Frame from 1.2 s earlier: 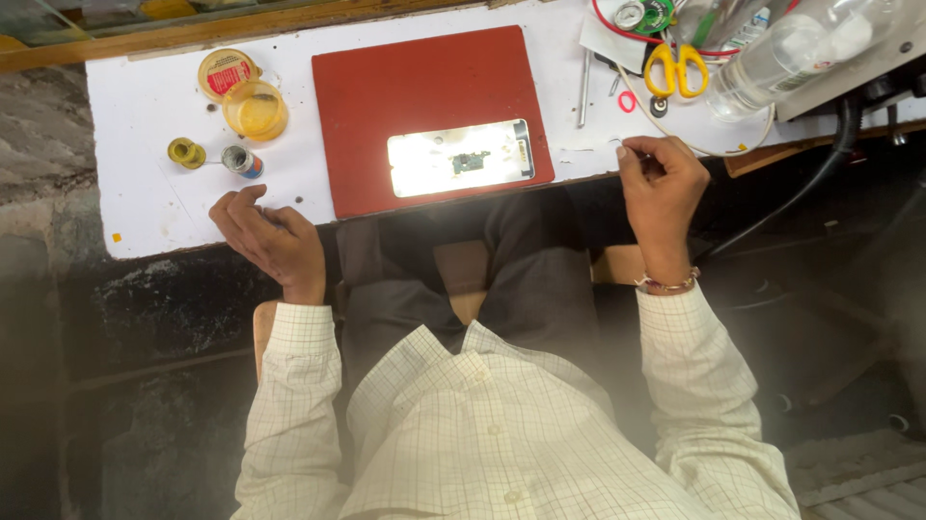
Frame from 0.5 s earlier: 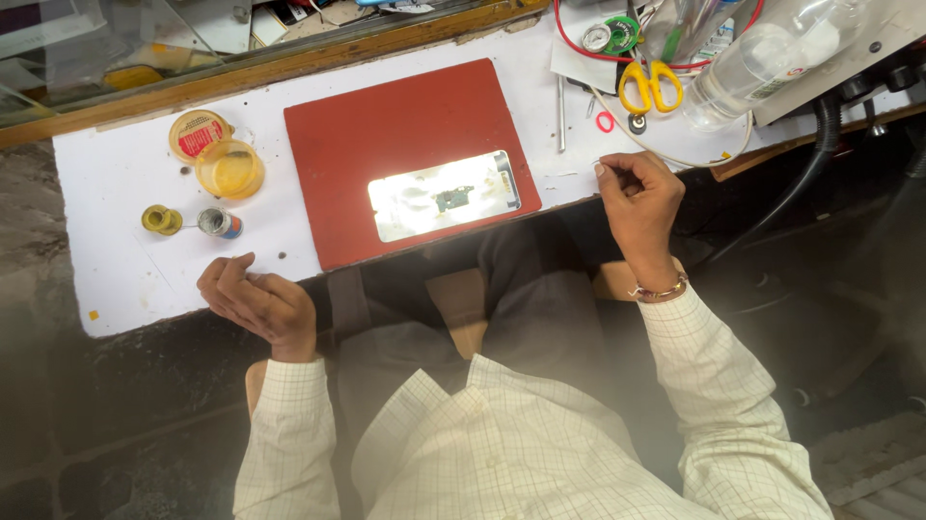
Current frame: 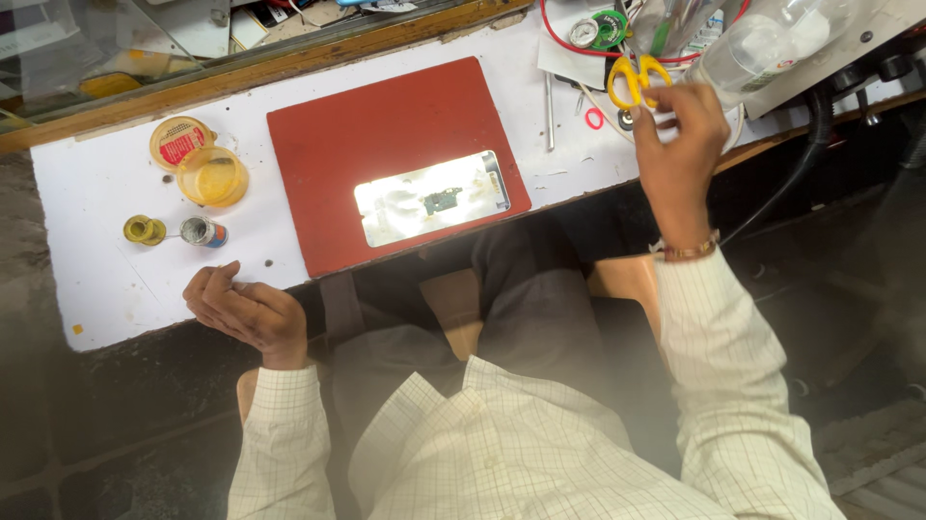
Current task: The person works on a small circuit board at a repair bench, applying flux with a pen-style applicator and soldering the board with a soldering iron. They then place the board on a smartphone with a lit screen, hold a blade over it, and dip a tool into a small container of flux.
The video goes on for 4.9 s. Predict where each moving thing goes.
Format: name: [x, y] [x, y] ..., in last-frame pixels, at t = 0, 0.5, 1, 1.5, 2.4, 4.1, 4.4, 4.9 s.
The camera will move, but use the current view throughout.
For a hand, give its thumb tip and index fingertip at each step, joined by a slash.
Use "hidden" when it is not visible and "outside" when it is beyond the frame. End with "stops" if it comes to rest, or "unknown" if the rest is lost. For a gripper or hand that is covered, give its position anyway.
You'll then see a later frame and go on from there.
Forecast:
yellow-handled scissors: [637, 77] [591, 69] [636, 65] [648, 68] stops
left hand: [238, 289]/[234, 266] [241, 288]/[236, 265] [239, 286]/[236, 264] [240, 286]/[236, 263] [240, 287]/[236, 264] [247, 283]/[241, 262] [249, 281]/[243, 261] [254, 276]/[247, 257]
right hand: [631, 114]/[643, 98] [596, 109]/[587, 106] [625, 102]/[627, 87] [594, 113]/[597, 56] [595, 114]/[591, 69] unknown

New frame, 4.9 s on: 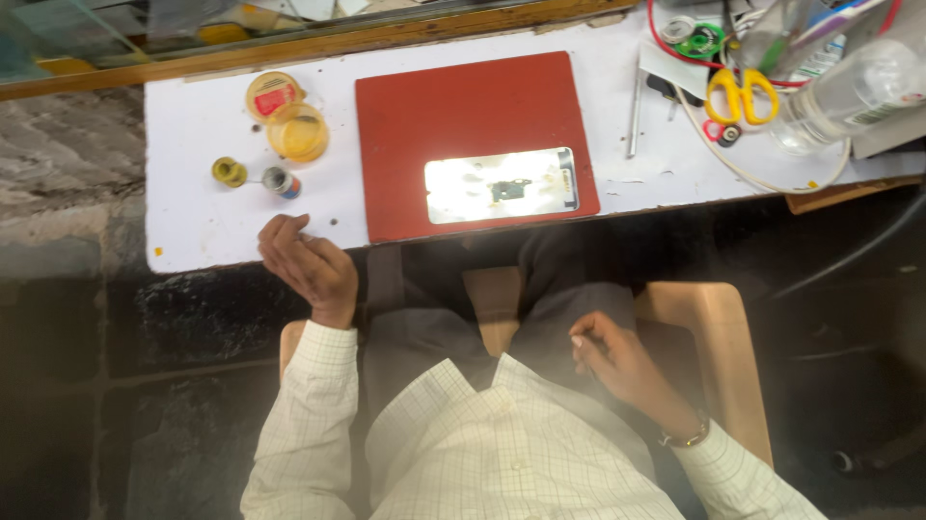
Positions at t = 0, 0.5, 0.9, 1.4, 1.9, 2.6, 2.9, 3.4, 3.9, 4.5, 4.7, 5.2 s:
round yellow flux container: [298, 133] [298, 133] [298, 133] [298, 133] [298, 133] [342, 161] [344, 170] [346, 172] [350, 172] [345, 174] [351, 178] [353, 180]
metal tweezers: hidden hidden hidden [560, 342] [550, 339] [557, 312] [505, 229] [368, 164] [375, 176] [418, 183] [419, 192] [416, 193]
small spool of silver solder wire: [281, 182] [281, 182] [292, 173] [263, 185] [253, 189] [242, 194] stops
left hand: [307, 237]/[304, 217] [305, 207]/[269, 191] [326, 162]/[259, 123] [293, 177]/[209, 161] [308, 169]/[243, 146] [386, 175]/[304, 128] [392, 182]/[317, 141] [390, 188]/[320, 145] [393, 187]/[325, 144] [392, 185]/[321, 147] [393, 186]/[330, 156] [391, 184]/[341, 161]
right hand: [575, 339]/[572, 337] [580, 331]/[567, 328] [578, 353]/[558, 334] [561, 354]/[553, 333] [557, 349]/[545, 335] [568, 324]/[565, 306] [513, 243]/[513, 229] [387, 179]/[378, 170] [393, 187]/[385, 179] [434, 195]/[430, 185] [436, 202]/[430, 195] [434, 205]/[425, 196]

